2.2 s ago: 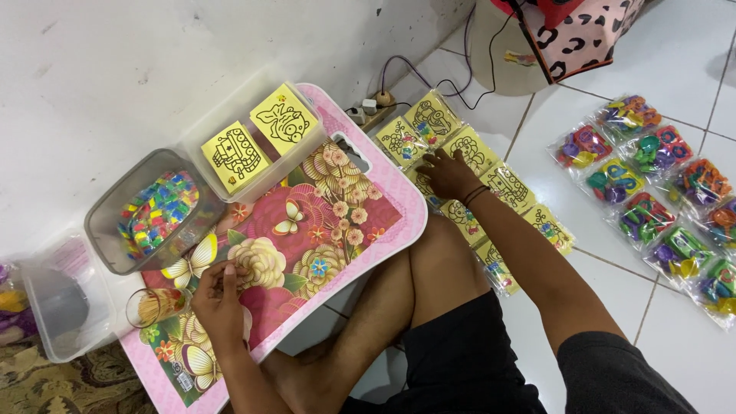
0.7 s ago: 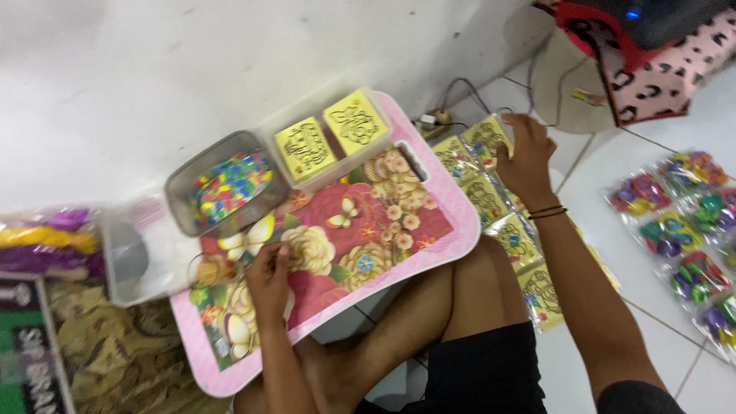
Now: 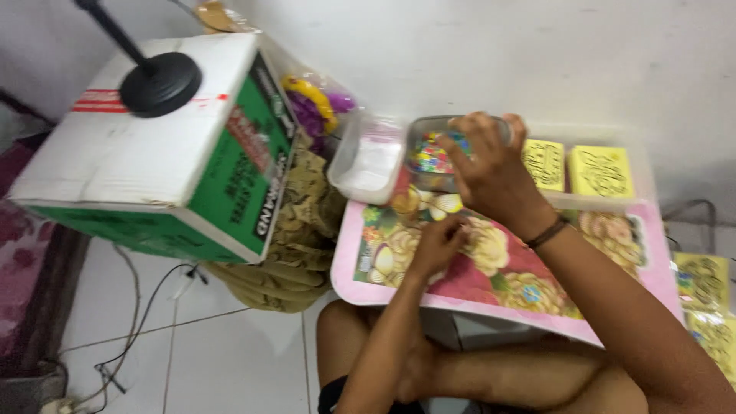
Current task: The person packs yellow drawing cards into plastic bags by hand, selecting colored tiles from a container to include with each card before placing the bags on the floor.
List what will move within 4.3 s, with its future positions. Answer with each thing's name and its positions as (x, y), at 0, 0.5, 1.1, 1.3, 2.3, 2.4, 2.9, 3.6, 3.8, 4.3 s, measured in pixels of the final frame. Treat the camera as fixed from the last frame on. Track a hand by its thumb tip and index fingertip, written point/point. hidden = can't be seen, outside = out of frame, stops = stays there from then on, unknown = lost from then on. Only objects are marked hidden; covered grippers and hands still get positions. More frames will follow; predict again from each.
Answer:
clear plastic bag: hidden hidden (376, 170) (373, 172) (492, 248) (493, 248) (497, 234) (507, 229) (504, 234) (501, 239)
left hand: (464, 230)/(471, 222) (472, 229)/(476, 228) (482, 233)/(485, 225) (480, 232)/(485, 224) (483, 233)/(486, 229) (484, 232)/(486, 229) (480, 229)/(488, 231) (491, 237)/(493, 240) (487, 234)/(491, 236) (498, 245)/(494, 241)
right hand: (461, 163)/(438, 138) (371, 184)/(371, 174) (360, 185)/(364, 183) (364, 169)/(362, 168) (492, 288)/(491, 287) (491, 291)/(492, 291) (512, 230)/(527, 185) (532, 217)/(550, 187) (525, 227)/(524, 210) (510, 235)/(515, 233)

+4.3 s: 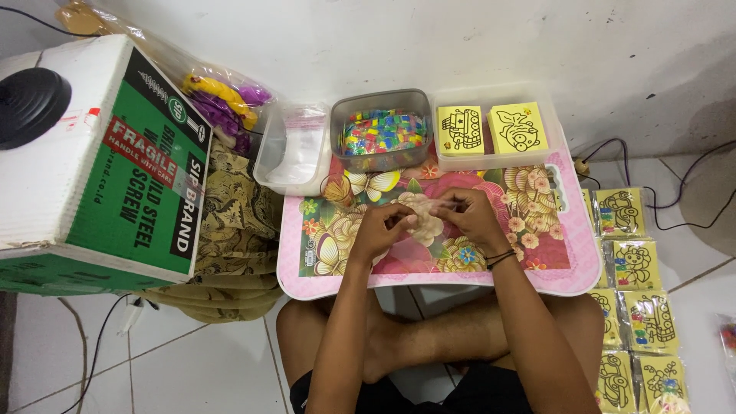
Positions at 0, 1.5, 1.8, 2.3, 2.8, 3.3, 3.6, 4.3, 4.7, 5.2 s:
yellow fish drawing card: (519, 129) (519, 129) (519, 129) (519, 129) (519, 129) (512, 126) (509, 126) (513, 152) (494, 170) (494, 171)
left hand: (418, 220)/(416, 217) (411, 206)/(403, 210) (408, 205)/(404, 209) (413, 214)/(410, 217) stops
right hand: (427, 209)/(431, 207) (460, 179)/(453, 191) (478, 174)/(454, 179) (483, 179)/(439, 179) (487, 179)/(448, 180) (506, 130)/(505, 125) (502, 141)/(509, 134) (540, 163)/(536, 147) (505, 185)/(538, 162) (514, 182)/(537, 164)

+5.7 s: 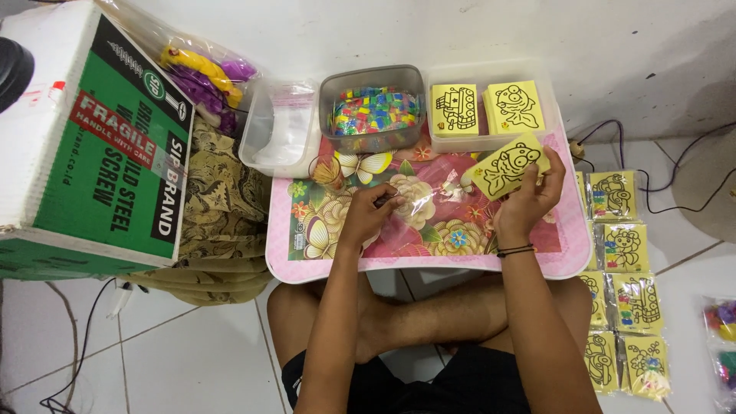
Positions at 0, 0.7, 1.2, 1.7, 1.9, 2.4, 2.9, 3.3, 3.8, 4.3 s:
clear plastic bag: (419, 205) (417, 201) (415, 199) (412, 203) (410, 209) (408, 213) stops
yellow fish drawing card: (508, 166) (508, 147) (486, 163) (480, 177) (472, 188) (476, 187) (478, 186) (468, 190) (457, 196) (450, 196)
right hand: (531, 167)/(547, 151) (502, 161)/(529, 155) (502, 166)/(532, 151) (499, 168)/(520, 144) (490, 174)/(501, 148) (499, 176)/(508, 149) (500, 175)/(510, 148) (487, 180)/(495, 153) (481, 182)/(486, 158) (480, 185)/(476, 158)

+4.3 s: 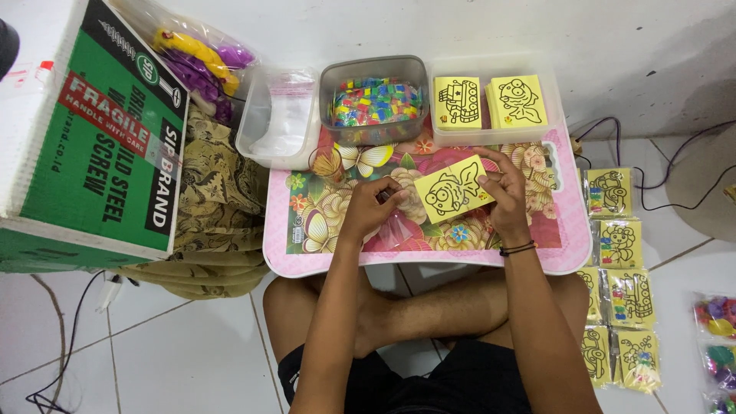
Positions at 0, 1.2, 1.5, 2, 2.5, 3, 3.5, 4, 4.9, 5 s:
clear plastic bag: (409, 209) (418, 207) (419, 204) (426, 183) (430, 186) (429, 191) (431, 195) (416, 196) (397, 205) (396, 205)
yellow fish drawing card: (453, 189) (442, 191) (441, 190) (442, 175) (430, 185) (418, 190) (422, 195) (406, 197) (395, 205) (394, 205)
left hand: (405, 193)/(401, 195) (408, 192)/(404, 195) (408, 192)/(404, 195) (400, 183)/(395, 161) (404, 186)/(400, 182) (405, 188)/(401, 181) (401, 192)/(401, 187) (391, 198)/(381, 204) (386, 202)/(382, 207) (385, 204)/(382, 207)
right hand: (483, 178)/(479, 151) (465, 174)/(462, 155) (464, 183)/(473, 147) (476, 170)/(482, 150) (460, 181)/(467, 160) (452, 190)/(460, 152) (454, 190)/(468, 147) (492, 154)/(506, 139) (332, 172)/(333, 173) (334, 174)/(332, 174)

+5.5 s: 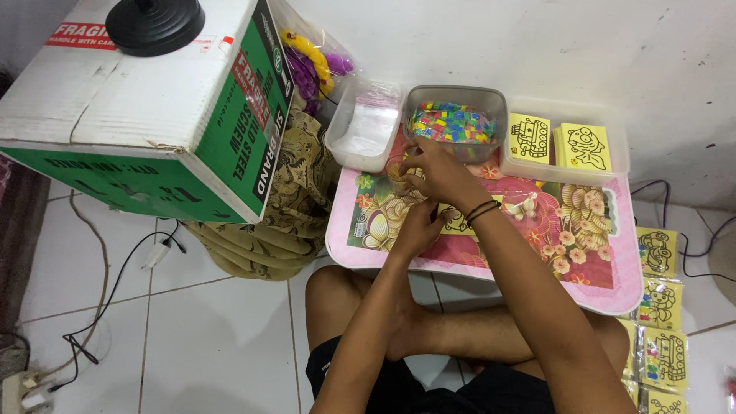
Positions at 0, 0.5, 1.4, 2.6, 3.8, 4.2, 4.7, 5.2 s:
clear plastic bag: (459, 217) (474, 214) (483, 218) (481, 211) (480, 202) (479, 199) (473, 203) (472, 201)
yellow fish drawing card: (457, 217) (468, 214) (467, 218) (470, 210) (469, 202) stops
thin wooden stick: hidden (468, 141) (516, 222) hidden hidden hidden hidden hidden
left hand: (448, 215)/(446, 213) (453, 212)/(449, 212) (453, 213)/(451, 202) (463, 217)/(458, 189) (459, 209)/(451, 188) (457, 208)/(450, 188) (453, 207)/(447, 191) (454, 203)/(451, 186)
right hand: (409, 180)/(406, 178) (474, 139)/(472, 138) (522, 227)/(526, 224) (487, 226)/(489, 218) (515, 202)/(492, 211) (520, 193)/(515, 200) (488, 125)/(487, 121) (466, 125)/(466, 129)

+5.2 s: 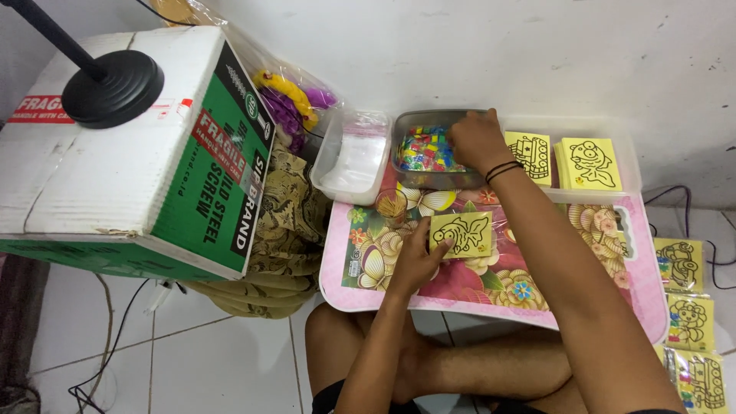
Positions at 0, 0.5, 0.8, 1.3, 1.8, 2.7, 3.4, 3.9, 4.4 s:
clear plastic bag: (469, 235) (474, 233) (474, 234) (479, 238) (489, 252) (475, 256) (480, 259) (484, 259) (468, 219)
yellow fish drawing card: (461, 235) (462, 233) (460, 235) (463, 238) (477, 251) (464, 256) (469, 258) (474, 259) (457, 223)
strip of colored tiles: hidden (501, 145) (563, 213) (529, 235) (504, 245) (473, 248) (468, 249) (463, 248) (433, 220)
left hand: (450, 238)/(446, 220) (452, 239)/(446, 223) (450, 239)/(444, 220) (454, 243)/(446, 222) (469, 263)/(466, 238) (454, 250)/(449, 255) (459, 255)/(453, 258) (455, 251)/(446, 264) (436, 229)/(438, 239)
right hand: (459, 146)/(460, 151) (503, 138)/(503, 128) (560, 218)/(553, 204) (533, 242)/(539, 223) (511, 248)/(524, 232) (477, 259)/(484, 250) (481, 257)/(480, 251) (477, 249)/(484, 250) (552, 204)/(494, 213)

